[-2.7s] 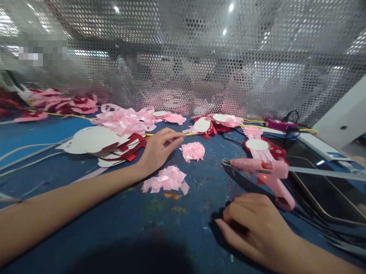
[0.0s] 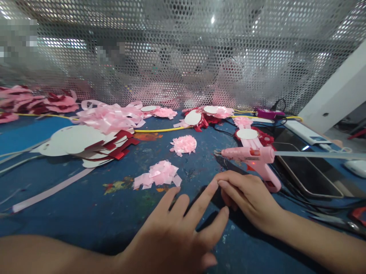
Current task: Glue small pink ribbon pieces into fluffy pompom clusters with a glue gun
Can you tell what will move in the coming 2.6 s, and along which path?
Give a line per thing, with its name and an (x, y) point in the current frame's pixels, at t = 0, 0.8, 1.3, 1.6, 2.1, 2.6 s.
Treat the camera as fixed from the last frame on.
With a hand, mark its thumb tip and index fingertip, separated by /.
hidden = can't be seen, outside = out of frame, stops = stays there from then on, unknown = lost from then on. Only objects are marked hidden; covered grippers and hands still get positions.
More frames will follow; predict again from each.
small pink ribbon piece: hidden hidden hidden hidden (162, 185) (220, 199)
left hand: (206, 255)/(225, 211) (217, 255)/(218, 230) outside outside outside (213, 203)/(206, 182)
right hand: (218, 183)/(213, 193) (218, 188)/(222, 203) (206, 187)/(201, 191) (158, 172)/(155, 169) (163, 182)/(167, 185) (214, 205)/(233, 203)

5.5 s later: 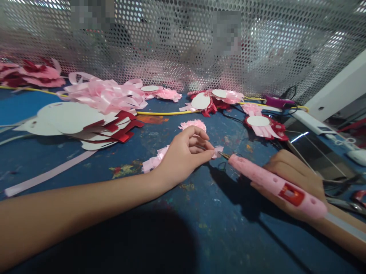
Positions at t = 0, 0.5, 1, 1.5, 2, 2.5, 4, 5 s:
small pink ribbon piece: (218, 151) (218, 151) (218, 151) (219, 153) (228, 163) (228, 166) (225, 161) (231, 168)
left hand: (216, 153)/(206, 142) (216, 152)/(207, 141) (215, 152)/(205, 140) (218, 157)/(206, 144) (225, 168)/(208, 153) (226, 169)/(209, 154) (226, 162)/(210, 154) (228, 169)/(214, 157)

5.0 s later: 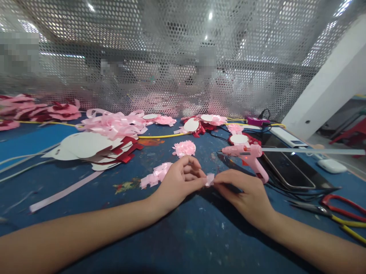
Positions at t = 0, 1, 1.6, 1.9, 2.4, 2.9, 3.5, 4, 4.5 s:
small pink ribbon piece: (210, 180) (214, 181) (214, 184) (213, 192) (214, 198) hidden hidden (212, 196) (208, 185)
left hand: (208, 180)/(198, 171) (211, 186)/(214, 186) (210, 186)/(207, 180) (208, 192)/(210, 185) (207, 199)/(214, 192) (216, 210)/(215, 220) (218, 211)/(219, 215) (207, 198)/(211, 197) (207, 187)/(209, 177)
right hand: (218, 184)/(213, 187) (221, 186)/(217, 188) (220, 190)/(222, 187) (219, 194)/(225, 190) (218, 198)/(224, 210) (219, 213)/(227, 227) (217, 210)/(227, 223) (217, 198)/(227, 212) (216, 191)/(216, 189)

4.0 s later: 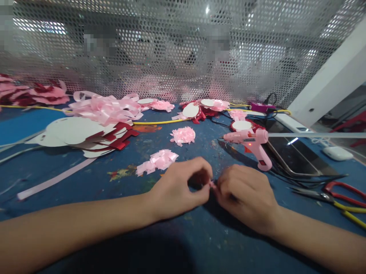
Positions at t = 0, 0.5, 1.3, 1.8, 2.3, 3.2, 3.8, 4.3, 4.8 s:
small pink ribbon piece: (212, 184) (207, 173) (210, 171) (218, 161) (183, 123) hidden hidden hidden hidden
small pink ribbon piece: (182, 170) (182, 170) (182, 170) (182, 170) (182, 170) (195, 169) (211, 173) (206, 169) (206, 167)
left hand: (206, 186)/(210, 185) (206, 175)/(208, 165) (208, 174)/(209, 166) (219, 258)/(220, 259) (218, 259)/(226, 258) (213, 219)/(218, 221) (211, 171)/(203, 161) (210, 167)/(201, 158) (211, 167)/(202, 159)
right hand: (217, 186)/(227, 200) (216, 179)/(216, 177) (217, 173)/(212, 175) (219, 164)/(215, 161) (186, 120)/(188, 124) (191, 173)/(195, 174) (205, 179)/(215, 175) (237, 176)/(242, 176) (274, 180)/(277, 165)

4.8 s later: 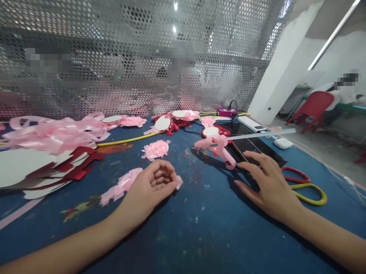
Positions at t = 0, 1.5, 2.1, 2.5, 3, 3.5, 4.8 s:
pink hot glue gun: (215, 145) (217, 187) (213, 202) (213, 201) (212, 201) (211, 201) (210, 150)
small pink ribbon piece: (178, 182) (173, 173) (175, 176) stops
left hand: (180, 182)/(172, 175) (172, 172)/(160, 163) (175, 175)/(165, 165) (174, 176)/(166, 166) (175, 176)/(166, 166) (175, 177)/(167, 167) (176, 173)/(166, 165)
right hand: (238, 180)/(239, 166) (217, 176)/(211, 180) (214, 183)/(210, 191) (213, 183)/(211, 191) (211, 184)/(211, 191) (211, 184)/(212, 191) (218, 159)/(236, 163)

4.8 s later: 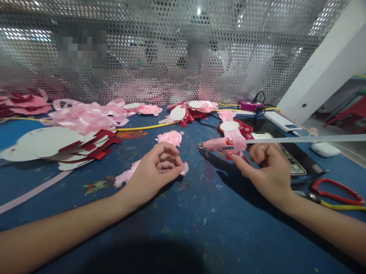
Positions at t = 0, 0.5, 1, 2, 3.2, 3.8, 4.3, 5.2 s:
small pink ribbon piece: (184, 169) (209, 183) (216, 181) (221, 183) (221, 185) (218, 195) (218, 188) (217, 177)
left hand: (186, 166)/(176, 156) (211, 180)/(198, 163) (223, 181)/(209, 165) (217, 191)/(217, 188) (216, 187)/(215, 186) (209, 195)/(216, 191) (221, 207)/(211, 224) (217, 188)/(227, 171)
right hand: (236, 156)/(259, 164) (222, 184)/(226, 176) (224, 185)/(223, 188) (229, 184)/(224, 189) (227, 188)/(233, 190) (226, 199)/(240, 213) (232, 219)/(235, 234) (223, 178)/(236, 187)

